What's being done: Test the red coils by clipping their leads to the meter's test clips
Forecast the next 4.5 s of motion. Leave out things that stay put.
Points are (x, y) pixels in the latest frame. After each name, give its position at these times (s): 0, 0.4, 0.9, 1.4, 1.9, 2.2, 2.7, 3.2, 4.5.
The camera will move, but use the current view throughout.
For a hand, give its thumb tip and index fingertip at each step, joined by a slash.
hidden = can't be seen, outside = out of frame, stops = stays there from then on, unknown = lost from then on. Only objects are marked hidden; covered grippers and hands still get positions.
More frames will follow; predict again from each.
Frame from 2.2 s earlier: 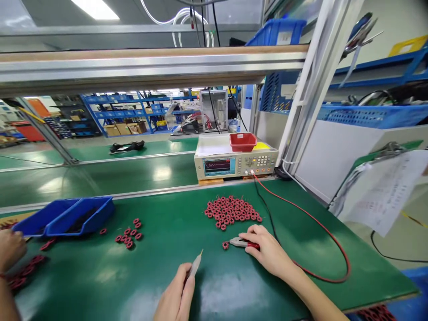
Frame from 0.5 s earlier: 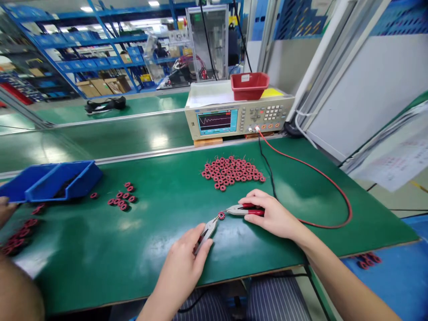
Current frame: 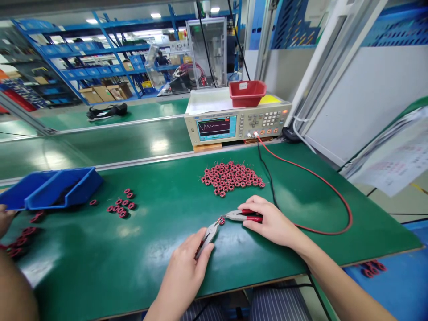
grey test clip with red handles: (209, 236) (209, 234) (208, 233) (209, 233) (209, 232) (208, 232) (207, 230) (203, 229) (202, 228)
left hand: (210, 243)/(210, 231) (213, 241)/(210, 230) (212, 239)/(212, 230) (213, 239)/(214, 231) (213, 237)/(214, 231) (213, 237)/(213, 231) (212, 236)/(214, 233) (208, 234)/(208, 227) (208, 232)/(207, 226)
right hand: (245, 221)/(236, 211) (246, 221)/(237, 211) (246, 217)/(242, 209) (243, 223)/(238, 218) (239, 223)/(235, 216) (240, 222)/(235, 215) (239, 221)/(236, 214) (240, 218)/(237, 212) (236, 223)/(230, 213)

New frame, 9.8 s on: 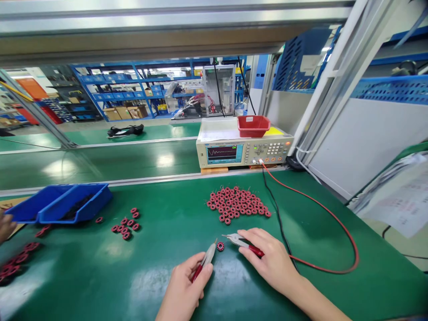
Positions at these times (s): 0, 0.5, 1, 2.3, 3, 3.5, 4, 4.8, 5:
grey test clip with red handles: (207, 257) (208, 258) (194, 257) (204, 265) (209, 259) stops
grey test clip with red handles: (240, 241) (238, 253) (240, 250) (234, 236) (232, 238) (232, 238) (242, 239) (239, 244) (239, 244)
red ring coil: (221, 246) (221, 246) (211, 243) (120, 240) stops
left hand: (214, 264)/(209, 256) (214, 264)/(210, 257) (199, 262)/(195, 254) (209, 272)/(206, 261) (211, 267)/(211, 253) (212, 269)/(210, 253) stops
right hand: (244, 247)/(238, 235) (242, 258)/(233, 247) (244, 256)/(236, 245) (236, 239)/(230, 232) (235, 241)/(228, 234) (235, 242)/(228, 233) (244, 243)/(236, 240) (239, 249)/(233, 247) (238, 249)/(233, 247)

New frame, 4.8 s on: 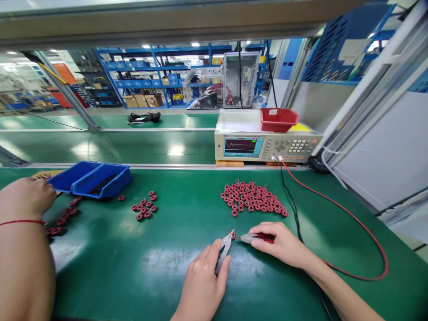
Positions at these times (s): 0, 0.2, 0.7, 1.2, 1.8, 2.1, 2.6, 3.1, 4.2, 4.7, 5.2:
grey test clip with red handles: (253, 238) (253, 238) (249, 228) (248, 229) (244, 221) (244, 223) (244, 223) (245, 223) (253, 224) stops
right hand: (253, 242)/(247, 240) (253, 242)/(247, 240) (247, 231)/(242, 227) (247, 232)/(242, 228) (245, 222)/(240, 218) (244, 225)/(239, 221) (244, 226)/(240, 221) (245, 226)/(240, 221) (254, 226)/(249, 222) (252, 229)/(247, 226) (252, 229)/(248, 227)

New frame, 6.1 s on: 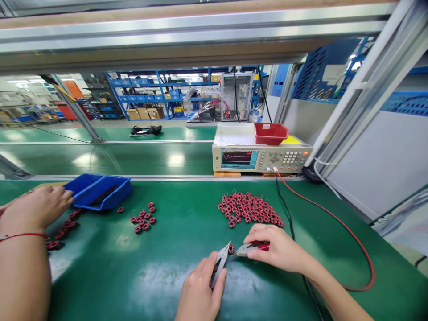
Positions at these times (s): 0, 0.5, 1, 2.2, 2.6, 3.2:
grey test clip with red handles: (221, 259) (222, 257) (222, 257) hidden (159, 244) (207, 269)
grey test clip with red handles: (249, 249) (248, 247) (248, 247) (247, 248) (245, 247) (302, 252)
red ring coil: (231, 250) (231, 250) (231, 250) (230, 248) (157, 228) (150, 225)
right hand: (248, 254)/(243, 247) (248, 252)/(243, 246) (249, 252)/(244, 246) (248, 253)/(244, 249) (246, 249)/(242, 247) (300, 254)/(298, 250)

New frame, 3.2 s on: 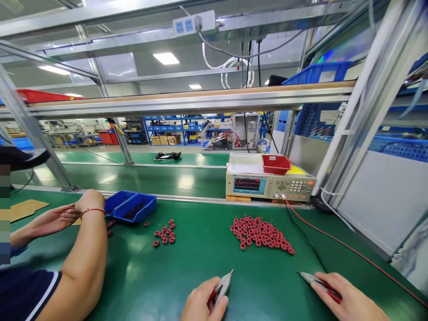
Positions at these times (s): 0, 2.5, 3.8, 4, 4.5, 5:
grey test clip with red handles: (222, 286) (219, 246) (220, 240) stops
grey test clip with red handles: (317, 283) (300, 261) stops
left hand: (223, 298)/(223, 282) (250, 260)/(250, 255) (249, 260)/(247, 253) (249, 258)/(248, 252) (245, 249)/(248, 252) (245, 250)/(247, 250)
right hand: (314, 283)/(313, 282) (245, 257)/(245, 254) (250, 253)/(247, 259) (251, 253)/(248, 259) (251, 252)/(248, 262) (252, 252)/(246, 256)

